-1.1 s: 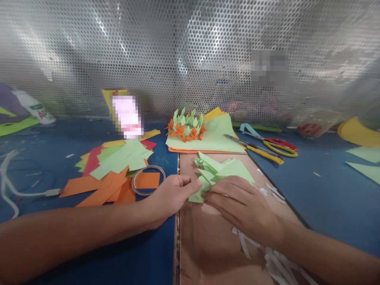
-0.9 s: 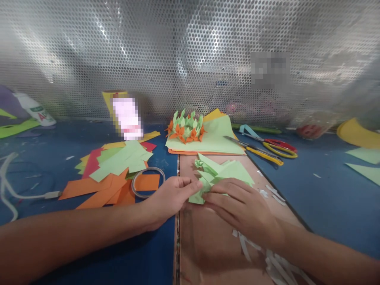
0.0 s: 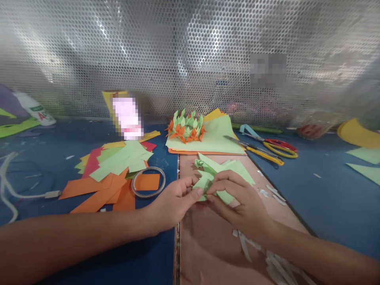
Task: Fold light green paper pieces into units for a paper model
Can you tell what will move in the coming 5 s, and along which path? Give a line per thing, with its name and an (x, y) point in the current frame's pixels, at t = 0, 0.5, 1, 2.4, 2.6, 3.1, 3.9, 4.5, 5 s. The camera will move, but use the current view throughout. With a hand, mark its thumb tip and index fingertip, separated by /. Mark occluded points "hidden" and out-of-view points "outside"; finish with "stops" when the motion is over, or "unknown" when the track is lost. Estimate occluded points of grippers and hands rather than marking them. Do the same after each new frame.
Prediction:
left hand: (207, 188)/(213, 188) (211, 194)/(214, 191) (210, 192)/(209, 195) (209, 196)/(211, 186) (212, 196)/(211, 182) (206, 185)/(215, 181) (205, 183)/(213, 174) (211, 192)/(209, 189) (210, 190)/(205, 186)
right hand: (213, 193)/(210, 195) (213, 192)/(214, 195) (210, 192)/(212, 188) (207, 205)/(213, 202) (211, 199)/(209, 200) (208, 199)/(215, 200) (214, 186)/(215, 190) (213, 191)/(216, 194) (209, 194)/(214, 191)

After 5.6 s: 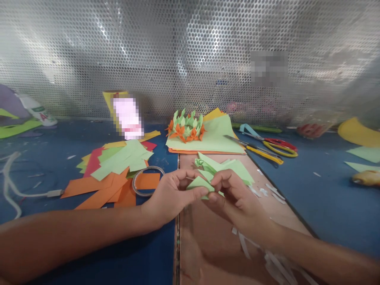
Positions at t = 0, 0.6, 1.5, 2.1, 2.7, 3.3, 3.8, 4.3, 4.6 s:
light green folded paper piece: (201, 185) (200, 185) (203, 183) (207, 183) (210, 188) (215, 188) (219, 186) (214, 177) (211, 181)
left hand: (211, 190)/(207, 182) (209, 189)/(203, 177) (202, 179)/(194, 177) (210, 192)/(203, 182) (210, 196)/(204, 189) (209, 189)/(201, 185) (220, 187)/(212, 198) (215, 178)/(206, 190) (216, 180)/(212, 189)
right hand: (212, 191)/(214, 188) (211, 190)/(212, 183) (213, 190)/(204, 188) (211, 186)/(210, 189) (211, 189)/(214, 195) (215, 185)/(218, 172) (219, 183)/(225, 175) (224, 175)/(228, 173) (218, 181)/(219, 183)

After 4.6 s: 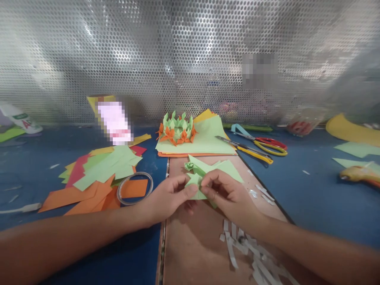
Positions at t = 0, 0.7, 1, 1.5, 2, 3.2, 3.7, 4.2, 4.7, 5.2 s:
left hand: (199, 186)/(197, 195) (199, 185)/(205, 192) (198, 182)/(204, 187) (199, 189)/(201, 194) (203, 192)/(202, 197) (196, 186)/(196, 187) (193, 183)/(186, 178) (196, 188)/(182, 180) (197, 191)/(189, 180) (192, 190)/(188, 187)
right hand: (203, 187)/(204, 188) (201, 193)/(198, 191) (202, 189)/(200, 190) (203, 189)/(203, 191) (205, 190)/(206, 193) (208, 182)/(204, 185) (202, 191)/(201, 190) (205, 194)/(203, 194) (207, 199)/(204, 201) (203, 197)/(199, 194)

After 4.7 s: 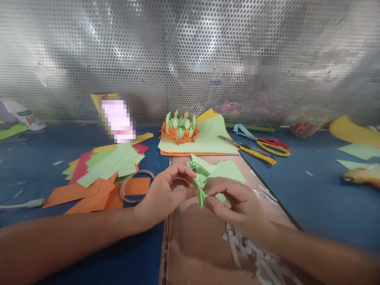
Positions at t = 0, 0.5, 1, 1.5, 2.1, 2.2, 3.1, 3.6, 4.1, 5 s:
left hand: (201, 189)/(193, 178) (196, 189)/(192, 185) (197, 187)/(196, 185) (204, 200)/(204, 182) (193, 190)/(190, 187) (193, 190)/(189, 188) (202, 191)/(198, 182) (201, 190)/(194, 190) (198, 182)/(197, 189) (201, 187)/(198, 185)
right hand: (211, 198)/(209, 199) (207, 195)/(203, 192) (205, 195)/(202, 189) (206, 189)/(203, 189) (202, 204)/(209, 187) (199, 211)/(209, 187) (208, 190)/(203, 190) (207, 187)/(207, 183) (204, 192)/(213, 200) (204, 188)/(211, 194)

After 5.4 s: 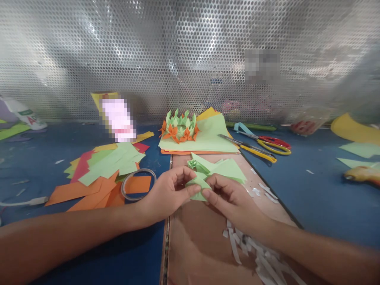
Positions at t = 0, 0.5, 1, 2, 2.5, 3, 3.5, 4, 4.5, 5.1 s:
left hand: (202, 187)/(197, 183) (203, 183)/(200, 181) (198, 176)/(194, 170) (199, 189)/(202, 185) (200, 192)/(205, 181) (199, 192)/(205, 183) (201, 197)/(205, 187) (204, 198)/(204, 191) (199, 191)/(200, 184) (197, 192)/(204, 184)
right hand: (204, 189)/(211, 198) (205, 183)/(205, 178) (205, 192)/(200, 185) (206, 184)/(208, 189) (206, 185)/(210, 191) (205, 184)/(209, 191) (206, 186)/(209, 193) (208, 185)/(208, 190) (209, 190)/(205, 190) (204, 190)/(205, 195)

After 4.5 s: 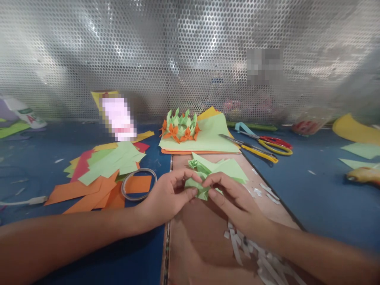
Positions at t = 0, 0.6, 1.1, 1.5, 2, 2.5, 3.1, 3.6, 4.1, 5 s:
light green folded paper piece: (199, 188) (199, 189) (200, 191) (201, 192) (201, 193) (198, 187) (198, 191) (200, 190) (201, 196) (201, 189)
left hand: (200, 191)/(201, 184) (198, 193)/(205, 184) (199, 194)/(207, 184) (200, 196)/(207, 186) (200, 197)/(208, 187) (202, 191)/(198, 182) (207, 199)/(204, 191) (200, 185)/(193, 184) (203, 197)/(200, 188) unknown
right hand: (210, 190)/(206, 191) (205, 190)/(206, 195) (207, 189)/(209, 196) (207, 189)/(210, 198) (207, 190)/(211, 198) (207, 188)/(208, 186) (205, 192)/(213, 203) (206, 190)/(215, 202) (206, 186)/(206, 191) (209, 187)/(208, 188)

